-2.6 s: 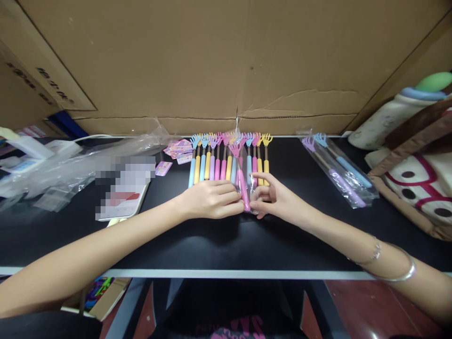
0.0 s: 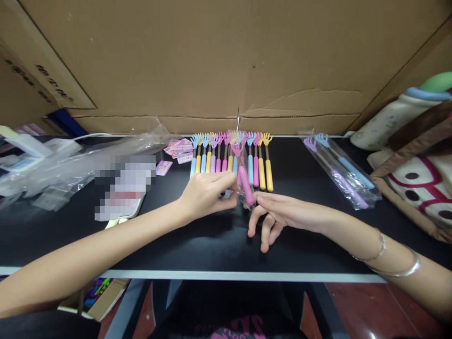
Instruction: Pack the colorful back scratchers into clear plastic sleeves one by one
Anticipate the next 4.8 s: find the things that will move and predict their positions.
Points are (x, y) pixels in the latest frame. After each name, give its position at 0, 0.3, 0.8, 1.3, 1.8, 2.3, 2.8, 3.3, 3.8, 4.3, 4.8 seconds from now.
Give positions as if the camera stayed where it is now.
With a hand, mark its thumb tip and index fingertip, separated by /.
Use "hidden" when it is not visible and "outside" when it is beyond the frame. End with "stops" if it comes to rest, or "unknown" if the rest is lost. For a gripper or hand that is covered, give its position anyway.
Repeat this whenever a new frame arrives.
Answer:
pink back scratcher in clear sleeve: (243, 173) (243, 172) (237, 165) (235, 166) (235, 167) (234, 170) (235, 171) (231, 167) (241, 158) (338, 149) (348, 164)
left hand: (232, 189)/(231, 193) (238, 191)/(233, 195) (238, 192)/(241, 193) (239, 193)/(250, 189) (241, 194)/(245, 192) (242, 194)/(244, 192) (242, 197)/(243, 195) (245, 200)/(249, 196) (242, 195)/(254, 186) (238, 197)/(244, 199) (237, 196)/(243, 198)
right hand: (252, 196)/(249, 207) (249, 200)/(243, 192) (249, 195)/(248, 181) (249, 197)/(252, 185) (248, 196)/(252, 187) (247, 196)/(250, 184) (250, 189)/(252, 181) (249, 193)/(250, 183) (268, 183)/(262, 173) (368, 180)/(363, 169) (373, 185)/(370, 179)

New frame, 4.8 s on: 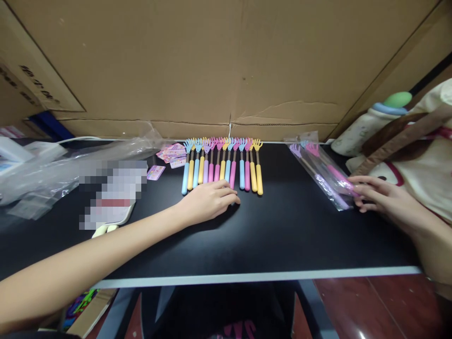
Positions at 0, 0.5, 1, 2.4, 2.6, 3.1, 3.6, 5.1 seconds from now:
left hand: (229, 199)/(235, 201) (229, 199)/(236, 202) (228, 199)/(235, 201) (229, 199)/(238, 198) (230, 200)/(238, 199) (234, 203)/(236, 200) (226, 191)/(228, 190) (131, 135)/(129, 134)
right hand: (350, 187)/(347, 182) (351, 185)/(346, 180) (349, 189)/(344, 183) (221, 332)/(205, 324) (198, 326)/(184, 321) (240, 216)/(247, 222) (240, 213)/(242, 219) (240, 210)/(240, 216)

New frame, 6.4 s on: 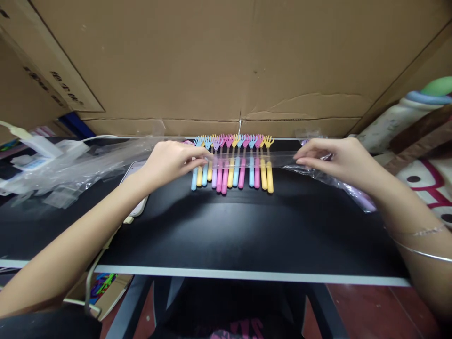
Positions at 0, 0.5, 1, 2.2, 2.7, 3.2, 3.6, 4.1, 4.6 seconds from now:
empty clear plastic sleeve: (254, 160) (253, 162) (245, 150) (248, 154) (259, 175) (264, 162) (314, 55) (247, 147) (241, 166)
left hand: (203, 159)/(208, 160) (195, 150)/(199, 150) (183, 131)/(185, 135) (199, 149)/(196, 144) (219, 174)/(222, 164) (222, 171)/(222, 145) (241, 163)/(239, 127) (208, 155)/(219, 140) (210, 175)/(217, 151)
right hand: (295, 161)/(297, 162) (291, 169)/(290, 166) (291, 161)/(293, 158) (315, 141)/(322, 136) (258, 184)/(252, 162) (266, 170)/(261, 144) (243, 127)/(250, 96) (288, 134)/(278, 132) (278, 161)/(281, 152)

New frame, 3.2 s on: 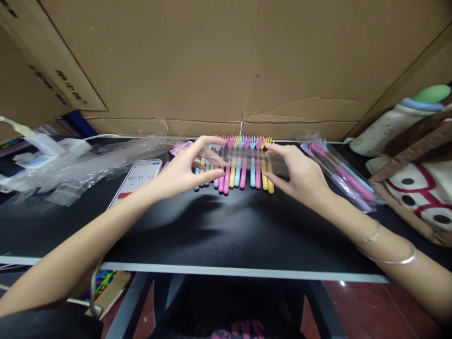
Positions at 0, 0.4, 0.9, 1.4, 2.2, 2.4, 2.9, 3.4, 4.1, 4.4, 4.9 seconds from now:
empty clear plastic sleeve: (265, 163) (314, 64) (249, 148) (242, 166) (242, 171) (242, 171) (243, 168) (245, 164) (243, 165) (243, 164) (242, 161)
left hand: (225, 171)/(225, 146) (243, 164)/(241, 129) (211, 156)/(221, 141) (211, 175)/(219, 152) (221, 184)/(223, 158) (221, 180)/(222, 159) (218, 178)/(218, 158) (217, 175)/(218, 157) (212, 172)/(213, 156) (212, 173)/(212, 158) (207, 170)/(208, 157)
right hand: (267, 171)/(262, 146) (246, 129)/(253, 100) (288, 136)/(278, 134) (278, 162)/(281, 153) (276, 164)/(270, 155) (276, 165)/(272, 157) (279, 160)/(278, 157) (282, 160)/(277, 144) (274, 166)/(271, 154) (275, 165)/(272, 155) (281, 160)/(277, 152)

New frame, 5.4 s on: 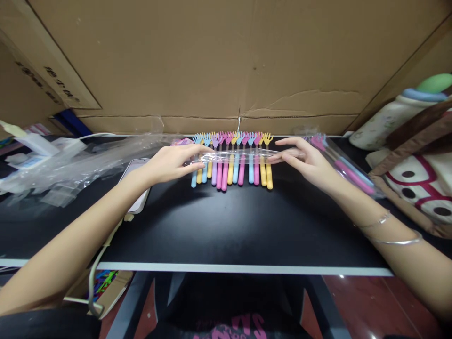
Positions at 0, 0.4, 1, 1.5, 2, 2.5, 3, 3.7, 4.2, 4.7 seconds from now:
left hand: (205, 163)/(210, 153) (203, 158)/(209, 154) (205, 157)/(208, 155) (209, 171)/(212, 160) (207, 163)/(206, 161) (204, 165)/(208, 157) (199, 158)/(205, 153) (200, 157)/(205, 157) (199, 160)/(209, 164) (199, 161)/(205, 166)

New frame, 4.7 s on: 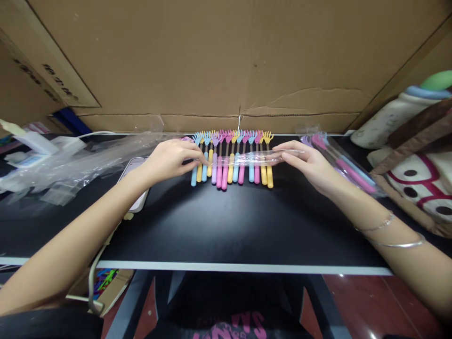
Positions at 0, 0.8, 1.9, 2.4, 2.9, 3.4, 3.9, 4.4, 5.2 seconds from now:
empty clear plastic sleeve: (239, 158) (243, 156) (242, 156) (238, 161) (240, 160) (236, 164) (233, 166) (229, 164) (226, 163)
yellow back scratcher: (268, 160) (268, 160) (268, 160) (268, 160) (268, 160) (278, 161) (287, 159) (303, 155) (299, 153)
left hand: (199, 160)/(205, 165) (206, 162)/(210, 149) (203, 160)/(207, 152) (212, 168)/(217, 159) (207, 161)/(213, 155) (208, 164)/(214, 158) (208, 164)/(214, 158) (206, 164)/(211, 156) (204, 162)/(206, 159)
right hand: (278, 154)/(274, 151) (287, 151)/(276, 150) (286, 149)/(278, 146) (278, 159)/(268, 155) (287, 145)/(280, 144) (275, 165)/(277, 168) (288, 164)/(290, 159) (301, 158)/(302, 155) (297, 161)/(296, 159)

